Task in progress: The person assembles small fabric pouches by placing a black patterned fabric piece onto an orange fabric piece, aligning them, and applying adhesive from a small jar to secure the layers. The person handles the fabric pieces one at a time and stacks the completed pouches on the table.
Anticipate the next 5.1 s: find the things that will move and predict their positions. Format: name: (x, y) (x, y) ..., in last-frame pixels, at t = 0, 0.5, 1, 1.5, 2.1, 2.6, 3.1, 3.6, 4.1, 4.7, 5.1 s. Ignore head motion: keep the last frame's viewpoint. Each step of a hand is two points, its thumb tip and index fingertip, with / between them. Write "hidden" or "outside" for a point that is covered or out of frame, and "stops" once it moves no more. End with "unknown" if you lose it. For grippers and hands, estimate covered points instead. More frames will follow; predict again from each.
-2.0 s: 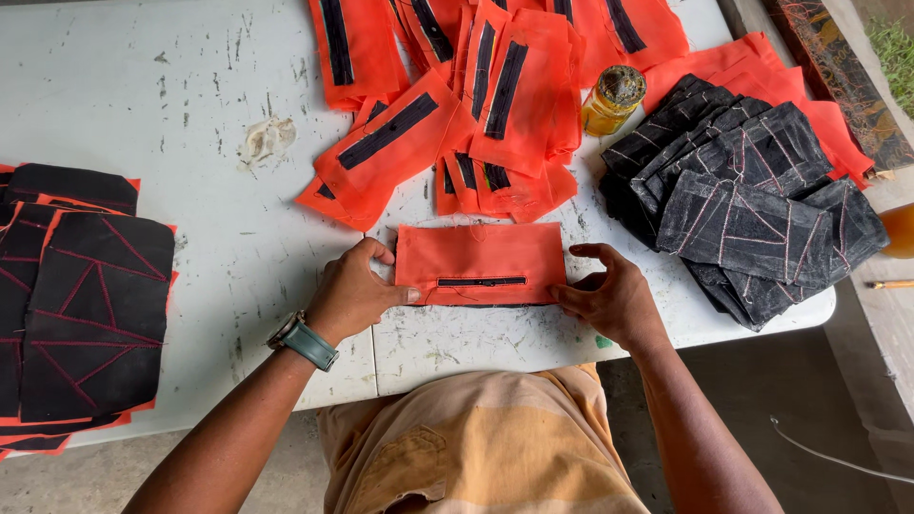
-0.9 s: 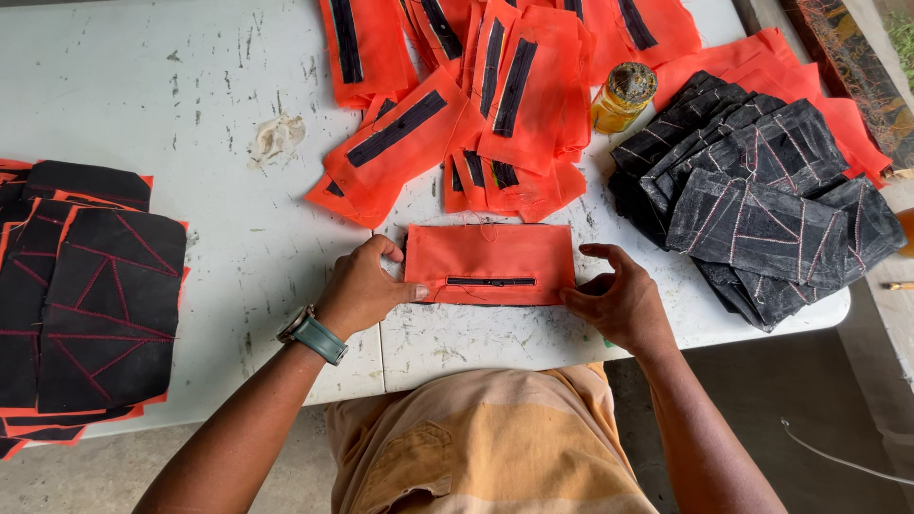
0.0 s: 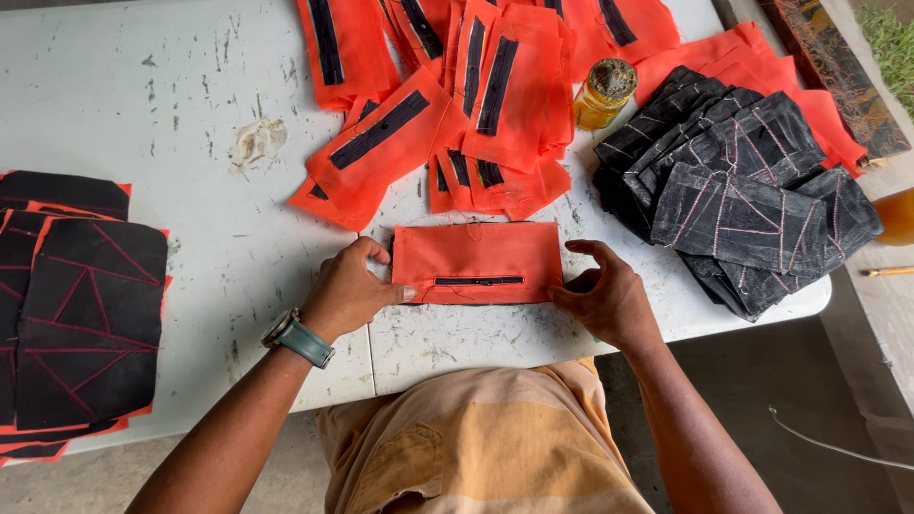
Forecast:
orange zippered fabric piece with black backing: (477, 263) (475, 265) (484, 268) (483, 265) (461, 276) (492, 263) (514, 257) (477, 291) (475, 296) (512, 310) (512, 310)
left hand: (412, 295)/(382, 265) (416, 295)/(384, 260) (412, 305)/(358, 269) (406, 306)/(370, 233) (400, 323)/(355, 250) (434, 321)/(416, 276) (475, 336)/(469, 293) (422, 343)/(418, 307) (492, 269)/(486, 225) (556, 240)/(544, 210) (563, 251)/(551, 201)
right hand: (552, 292)/(570, 249) (550, 295)/(571, 241) (553, 298)/(594, 243) (567, 302)/(555, 286) (598, 296)/(590, 261) (497, 347)/(487, 284) (528, 324)/(519, 274) (618, 309)/(625, 268) (531, 249)/(531, 242) (565, 310)/(560, 285) (584, 264)/(566, 249)

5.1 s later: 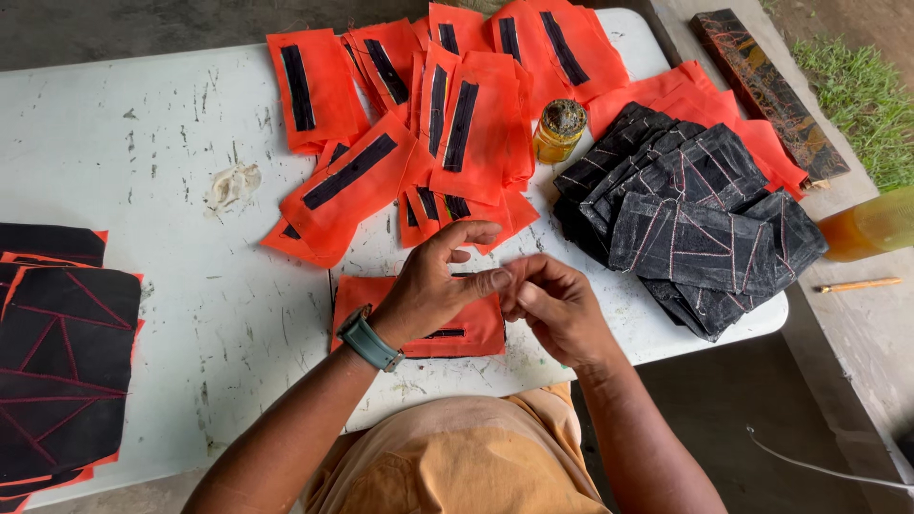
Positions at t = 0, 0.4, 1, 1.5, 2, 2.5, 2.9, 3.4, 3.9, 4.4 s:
left hand: (505, 276)/(497, 229) (418, 236)/(422, 209) (561, 287)/(566, 259) (520, 240)/(507, 247) (432, 212)/(437, 238) (479, 241)/(497, 235) (521, 266)/(545, 224) (561, 232)/(577, 258) (546, 213)/(546, 257) (524, 252)/(529, 242)
right hand: (527, 288)/(513, 274) (590, 218)/(567, 256) (576, 271)/(504, 262) (535, 264)/(496, 264) (521, 274)/(506, 258) (530, 246)/(520, 213) (541, 250)/(536, 196) (561, 253)/(535, 201) (525, 254)/(521, 208) (548, 246)/(504, 215)

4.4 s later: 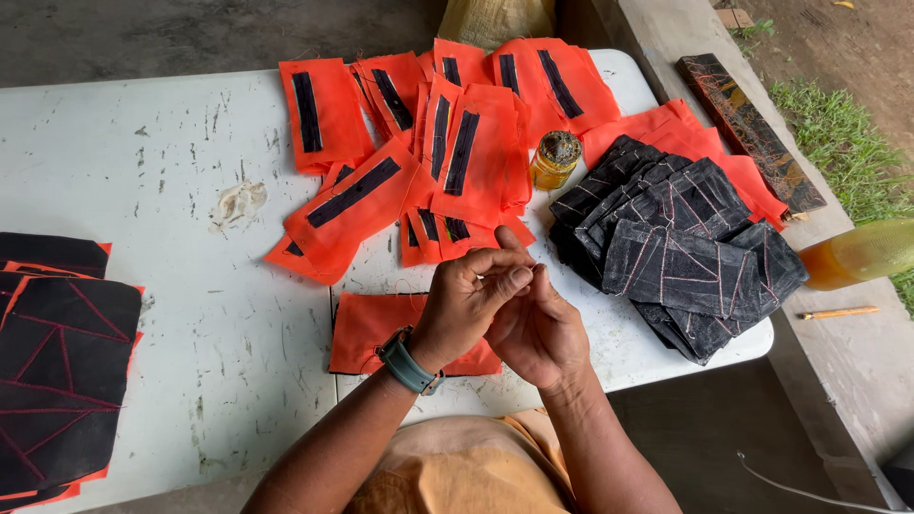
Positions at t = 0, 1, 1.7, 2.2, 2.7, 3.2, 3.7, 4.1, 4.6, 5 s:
orange zippered fabric piece with black backing: (400, 326) (400, 326) (400, 326) (400, 326) (405, 334) (419, 308) (401, 307) (386, 318) (391, 305) (381, 308)
left hand: (523, 273)/(527, 265) (473, 231)/(465, 235) (485, 277)/(483, 231) (384, 268)/(380, 252) (443, 329)/(441, 291) (384, 327)/(364, 302) (360, 307)/(339, 300) (405, 323)/(400, 283) (410, 304)/(400, 288) (387, 311)/(388, 290)
right hand: (545, 269)/(504, 239) (545, 296)/(507, 255) (526, 259)/(522, 248) (640, 404)/(636, 355) (471, 333)/(468, 281) (484, 297)/(490, 284) (478, 286)/(486, 282) (481, 304)/(476, 291) (435, 300)/(433, 272) (431, 298)/(434, 278)

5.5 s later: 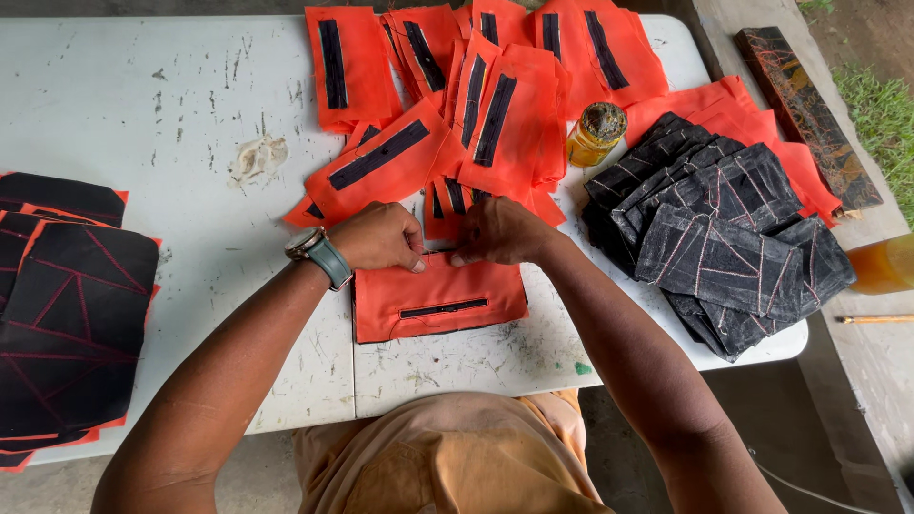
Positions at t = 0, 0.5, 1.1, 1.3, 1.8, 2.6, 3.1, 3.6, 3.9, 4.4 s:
orange zippered fabric piece with black backing: (440, 294) (437, 290) (439, 290) (438, 291) (438, 287) (441, 283) (434, 322) stops
orange fabric piece with black zipper strip: (381, 160) (381, 160) (381, 160) (381, 160) (381, 160) (400, 162) (393, 173) stops
left hand: (418, 272)/(406, 259) (417, 265)/(403, 258) (414, 266)/(398, 260) (412, 268)/(398, 260) (411, 267)/(395, 250) (414, 262)/(404, 243) (417, 281)/(407, 274) (364, 301)/(355, 271) (357, 288)/(346, 276) (368, 331)/(358, 322)
right hand: (453, 270)/(476, 249) (453, 267)/(481, 250) (456, 258)/(480, 249) (454, 258)/(487, 249) (455, 255)/(475, 242) (497, 226)/(500, 205) (431, 327)/(429, 308) (421, 347)/(430, 322) stops

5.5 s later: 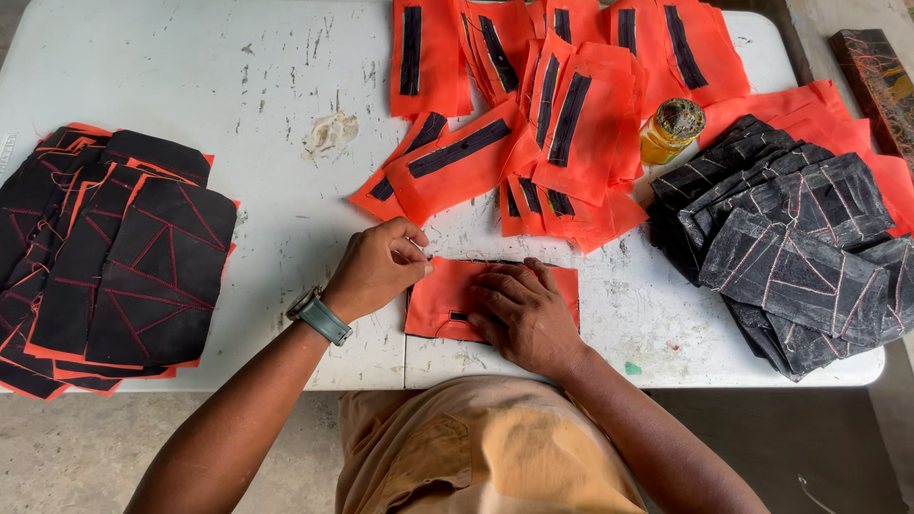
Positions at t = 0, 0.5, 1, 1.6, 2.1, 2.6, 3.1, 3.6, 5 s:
left hand: (425, 266)/(418, 246) (417, 265)/(407, 249) (416, 263)/(406, 250) (386, 278)/(380, 292) (406, 298)/(396, 308) (419, 310)/(400, 326) (421, 314)/(411, 324) (405, 318)/(393, 333) (419, 319)/(415, 318)
right hand: (474, 317)/(478, 294) (471, 318)/(464, 278) (467, 318)/(456, 282) (445, 312)/(423, 265) (444, 313)/(421, 267) (442, 311)/(423, 266) (443, 309)/(423, 266) (440, 307)/(422, 264) (455, 303)/(433, 245)

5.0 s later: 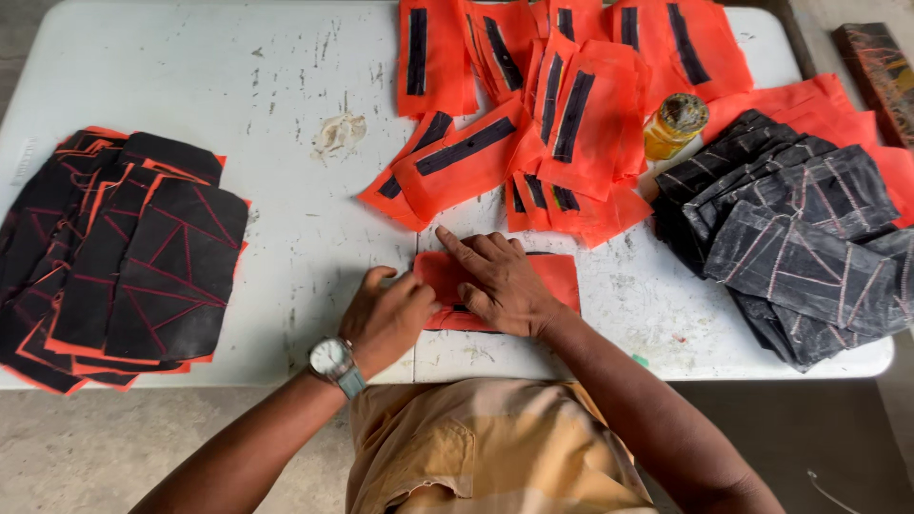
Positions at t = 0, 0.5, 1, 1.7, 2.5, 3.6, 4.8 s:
orange zippered fabric piece with black backing: (496, 291) (510, 283) (525, 271) (530, 274) (547, 278) (574, 224) (574, 224)
small yellow adhesive jar: (674, 127) (674, 127) (674, 127) (674, 127) (674, 127) (674, 127) (680, 206)
orange fabric piece with black zipper strip: (466, 151) (466, 151) (466, 151) (466, 151) (466, 151) (490, 130) (489, 110)
left hand: (430, 309)/(426, 308) (477, 296)/(487, 276) (555, 291)/(549, 284) (575, 321)/(589, 283) (530, 290)/(535, 254) (520, 182)/(529, 137) (570, 300)/(568, 273)
right hand: (467, 293)/(445, 235) (652, 219)/(640, 196) (580, 253)/(599, 220) (586, 247)/(600, 222) (576, 304)/(573, 254) (588, 214)/(610, 156) (657, 220)/(717, 150)

